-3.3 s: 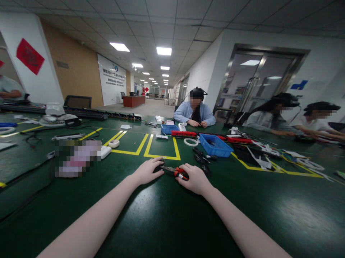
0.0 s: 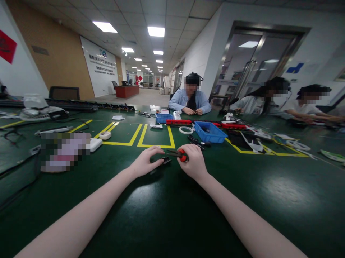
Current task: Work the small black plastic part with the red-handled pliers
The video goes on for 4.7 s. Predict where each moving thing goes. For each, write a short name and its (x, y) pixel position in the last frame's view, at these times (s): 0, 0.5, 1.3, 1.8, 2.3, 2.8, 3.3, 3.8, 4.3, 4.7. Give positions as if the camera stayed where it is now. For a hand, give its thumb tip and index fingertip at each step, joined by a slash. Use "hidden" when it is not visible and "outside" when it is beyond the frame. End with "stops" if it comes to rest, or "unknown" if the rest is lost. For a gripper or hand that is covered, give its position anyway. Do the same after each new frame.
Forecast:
red-handled needle-nose pliers: (181, 155) (175, 162) (136, 141) (141, 142) (148, 144) (150, 148) (152, 151) (154, 153) stops
small black plastic part: (162, 162) (157, 162) (157, 162) (157, 162) (161, 155) (160, 153) (164, 154) (162, 155) (163, 157) (165, 156)
left hand: (164, 161)/(167, 155) (180, 180)/(183, 154) (139, 144)/(138, 135) (145, 150)/(144, 141) (145, 153)/(150, 144) (146, 154)/(153, 147) (147, 156)/(156, 150) (148, 158)/(157, 152) (150, 159)/(153, 157) (152, 160)/(152, 159)
right hand: (179, 155)/(178, 153) (165, 160)/(163, 151) (166, 165)/(163, 156) (165, 164)/(162, 155) (171, 156)/(170, 155) (175, 153)/(175, 151) (177, 151)/(177, 150) (175, 153)/(175, 150) stops

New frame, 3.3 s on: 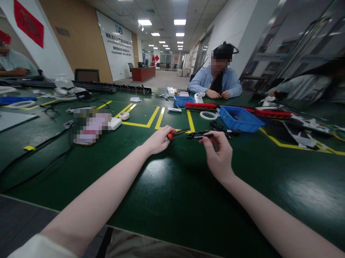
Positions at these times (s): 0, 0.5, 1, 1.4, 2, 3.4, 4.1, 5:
red-handled needle-nose pliers: (172, 135) (174, 138) (174, 139) (174, 140) stops
small black plastic part: (199, 135) (197, 137) (199, 140) (201, 138) (200, 139) (195, 144) (197, 145) (199, 145)
left hand: (167, 140)/(177, 134) (168, 142)/(178, 137) (169, 143)/(173, 141) (171, 144)/(171, 143) stops
right hand: (203, 137)/(203, 136) (201, 138)/(201, 136) (200, 139)/(201, 135) (198, 139)/(203, 136) (195, 139)/(198, 129) (200, 138)/(195, 138) stops

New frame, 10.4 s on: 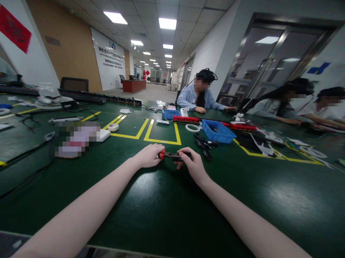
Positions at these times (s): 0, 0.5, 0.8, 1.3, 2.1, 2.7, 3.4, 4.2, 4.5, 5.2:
red-handled needle-nose pliers: (163, 154) (162, 154) (161, 150) (160, 149) (162, 150) (169, 155) (179, 150) (201, 146) (205, 145) (196, 145)
small black plastic part: (180, 158) (178, 158) (176, 161) (173, 164) stops
left hand: (160, 157)/(161, 157) (163, 156)/(162, 155) (163, 153)/(161, 152) (163, 151)/(159, 151) (162, 153)/(163, 153) (167, 156)/(169, 153) (171, 156)/(172, 144) (172, 162)/(169, 158) stops
right hand: (178, 152)/(178, 154) (174, 154)/(174, 154) (170, 163)/(170, 157) (170, 167)/(165, 162) (168, 163)/(166, 153) (172, 158)/(169, 152) (182, 156)/(179, 150) (199, 139)/(197, 141) (198, 141)/(199, 141) (188, 148)/(191, 147)

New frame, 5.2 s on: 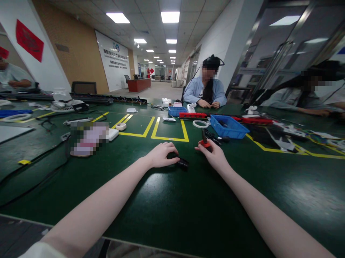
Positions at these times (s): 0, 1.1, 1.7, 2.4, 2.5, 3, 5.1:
red-handled needle-nose pliers: (205, 142) (204, 134) (207, 141) (213, 147) (209, 151) (204, 155) hidden
left hand: (179, 160)/(178, 156) (200, 146)/(198, 151) (203, 155)/(209, 155) (211, 166)/(216, 150) (208, 169)/(212, 154) (222, 154)/(225, 154) (179, 165)/(182, 157)
right hand: (196, 145)/(199, 143) (195, 138)/(196, 138) (193, 146)/(190, 140) (197, 154)/(199, 140) (200, 158)/(204, 139) (211, 158)/(209, 142) unknown

